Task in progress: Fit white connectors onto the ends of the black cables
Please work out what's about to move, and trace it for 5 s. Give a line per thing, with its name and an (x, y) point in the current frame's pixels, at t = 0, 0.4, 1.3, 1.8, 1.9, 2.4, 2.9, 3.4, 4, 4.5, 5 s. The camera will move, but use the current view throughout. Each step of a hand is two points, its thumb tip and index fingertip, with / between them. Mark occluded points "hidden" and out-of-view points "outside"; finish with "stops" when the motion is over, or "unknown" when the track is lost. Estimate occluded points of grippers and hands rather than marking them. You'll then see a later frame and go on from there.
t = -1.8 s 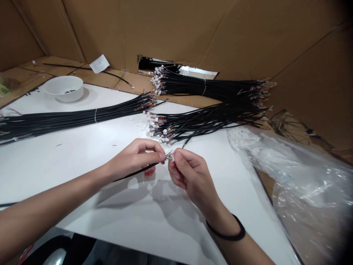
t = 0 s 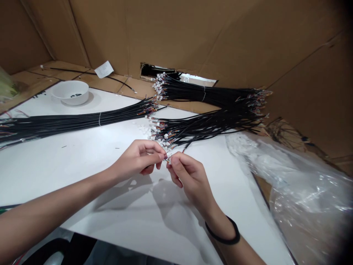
black cable: (149, 154) (151, 153) (152, 154) (152, 155) (152, 155) (152, 155) (142, 167) (155, 158) (154, 154) (147, 166) (140, 170)
left hand: (168, 156)/(165, 161) (168, 159)/(165, 157) (174, 159)/(164, 161) (170, 158)/(166, 157) (169, 157)/(165, 156) (168, 158)/(165, 156) (167, 154)/(162, 161) (167, 165)/(165, 161) (170, 158)/(166, 161) stops
right hand: (172, 155)/(170, 170) (171, 156)/(167, 167) (169, 158)/(167, 168) (167, 162)/(165, 169) (167, 163)/(165, 167) (166, 165)/(168, 165) (167, 163)/(168, 163) (167, 163)/(167, 163) (169, 162)/(168, 163) stops

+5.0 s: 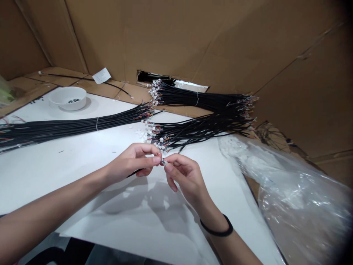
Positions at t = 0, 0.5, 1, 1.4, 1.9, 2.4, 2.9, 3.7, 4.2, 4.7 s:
black cable: (136, 172) (148, 160) (147, 159) (144, 161) (144, 162) (145, 163) (145, 162) (142, 165) (142, 163) (141, 158)
left hand: (164, 158)/(158, 165) (164, 162)/(153, 164) (162, 162)/(152, 165) (163, 162)/(159, 163) (164, 159)/(163, 162) (163, 158)/(161, 162) (161, 157)/(163, 140) (159, 159)/(163, 161) (155, 158)/(162, 157) (157, 160)/(162, 160)

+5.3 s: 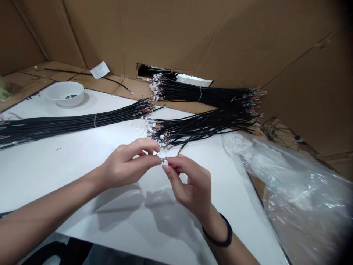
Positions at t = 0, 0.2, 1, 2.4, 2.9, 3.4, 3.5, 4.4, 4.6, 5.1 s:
black cable: (139, 158) (139, 159) (148, 155) (143, 156) (143, 155) (143, 166) (143, 166) (148, 157) (149, 158) (144, 169)
left hand: (155, 158)/(162, 160) (154, 159)/(163, 161) (163, 160)/(159, 162) (164, 160)/(155, 167) (164, 160)/(154, 166) (163, 161)/(153, 167) (163, 158)/(154, 166) (166, 162)/(159, 165) (163, 162)/(158, 166) (159, 164)/(155, 167)
right hand: (166, 165)/(163, 165) (166, 165)/(163, 166) (167, 163)/(164, 164) (165, 164)/(161, 166) (166, 163)/(162, 166) (163, 164)/(162, 169) (162, 163)/(162, 167) (162, 161)/(165, 172) (161, 162)/(164, 172) (159, 162)/(164, 174)

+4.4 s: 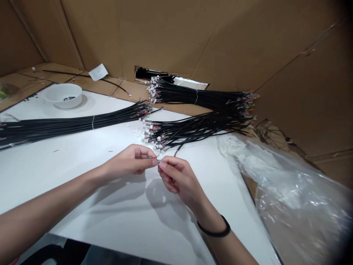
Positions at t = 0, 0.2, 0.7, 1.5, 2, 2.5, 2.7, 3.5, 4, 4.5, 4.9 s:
black cable: (145, 158) (145, 159) (141, 170) (132, 170) (135, 170) (139, 167) (144, 158) (138, 166) (142, 159) stops
left hand: (162, 164)/(156, 166) (159, 164)/(155, 167) (156, 165)/(151, 168) (157, 163)/(151, 170) (159, 158)/(152, 168) (159, 155)/(157, 162) (159, 161)/(156, 158) (156, 154)/(154, 155) (160, 157)/(155, 157) (161, 156)/(156, 158) (163, 159)/(157, 162)
right hand: (158, 162)/(161, 173) (158, 163)/(160, 173) (155, 164)/(160, 175) (159, 162)/(158, 175) (161, 162)/(161, 170) (160, 162)/(162, 164) (160, 161)/(161, 162) (161, 162)/(162, 158) (165, 156)/(164, 165) (163, 154)/(164, 164) (164, 157)/(163, 168)

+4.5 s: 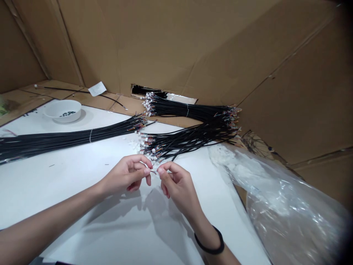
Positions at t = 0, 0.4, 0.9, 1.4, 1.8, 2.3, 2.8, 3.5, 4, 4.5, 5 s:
small white connector: (157, 173) (155, 172) (154, 171) (154, 173) (154, 179) (155, 178) (155, 182) (156, 184) (155, 178) (155, 171) (154, 172)
left hand: (155, 169)/(151, 170) (157, 171)/(151, 174) (156, 169)/(152, 175) (156, 170)/(151, 178) (158, 170)/(152, 178) (157, 170)/(152, 173) (156, 172)/(151, 173) (154, 179)/(152, 182) (154, 175)/(147, 180) (153, 173)/(146, 177) (152, 172)/(151, 175)
right hand: (157, 166)/(159, 175) (158, 169)/(158, 180) (155, 170)/(156, 179) (154, 171)/(156, 179) (152, 172)/(155, 180) (154, 171)/(156, 179) (153, 174)/(154, 180) (153, 175)/(156, 182) (149, 178)/(154, 182) (154, 172)/(153, 179) (154, 173)/(151, 178)

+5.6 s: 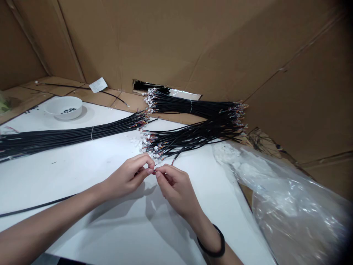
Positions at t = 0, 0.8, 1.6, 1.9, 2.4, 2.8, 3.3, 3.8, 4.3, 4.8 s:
left hand: (153, 167)/(151, 174) (157, 170)/(148, 175) (155, 169)/(151, 170) (155, 169)/(150, 170) (156, 166)/(147, 170) (159, 175)/(148, 172) (157, 169)/(150, 167) (155, 168)/(150, 169) (155, 170)/(147, 174) (156, 170)/(149, 174)
right hand: (156, 172)/(153, 180) (158, 168)/(161, 181) (157, 169)/(158, 178) (158, 170)/(157, 176) (158, 168)/(160, 178) (160, 165)/(158, 179) (160, 167)/(159, 182) (160, 166)/(159, 180) (161, 168)/(157, 181) (161, 170)/(158, 183)

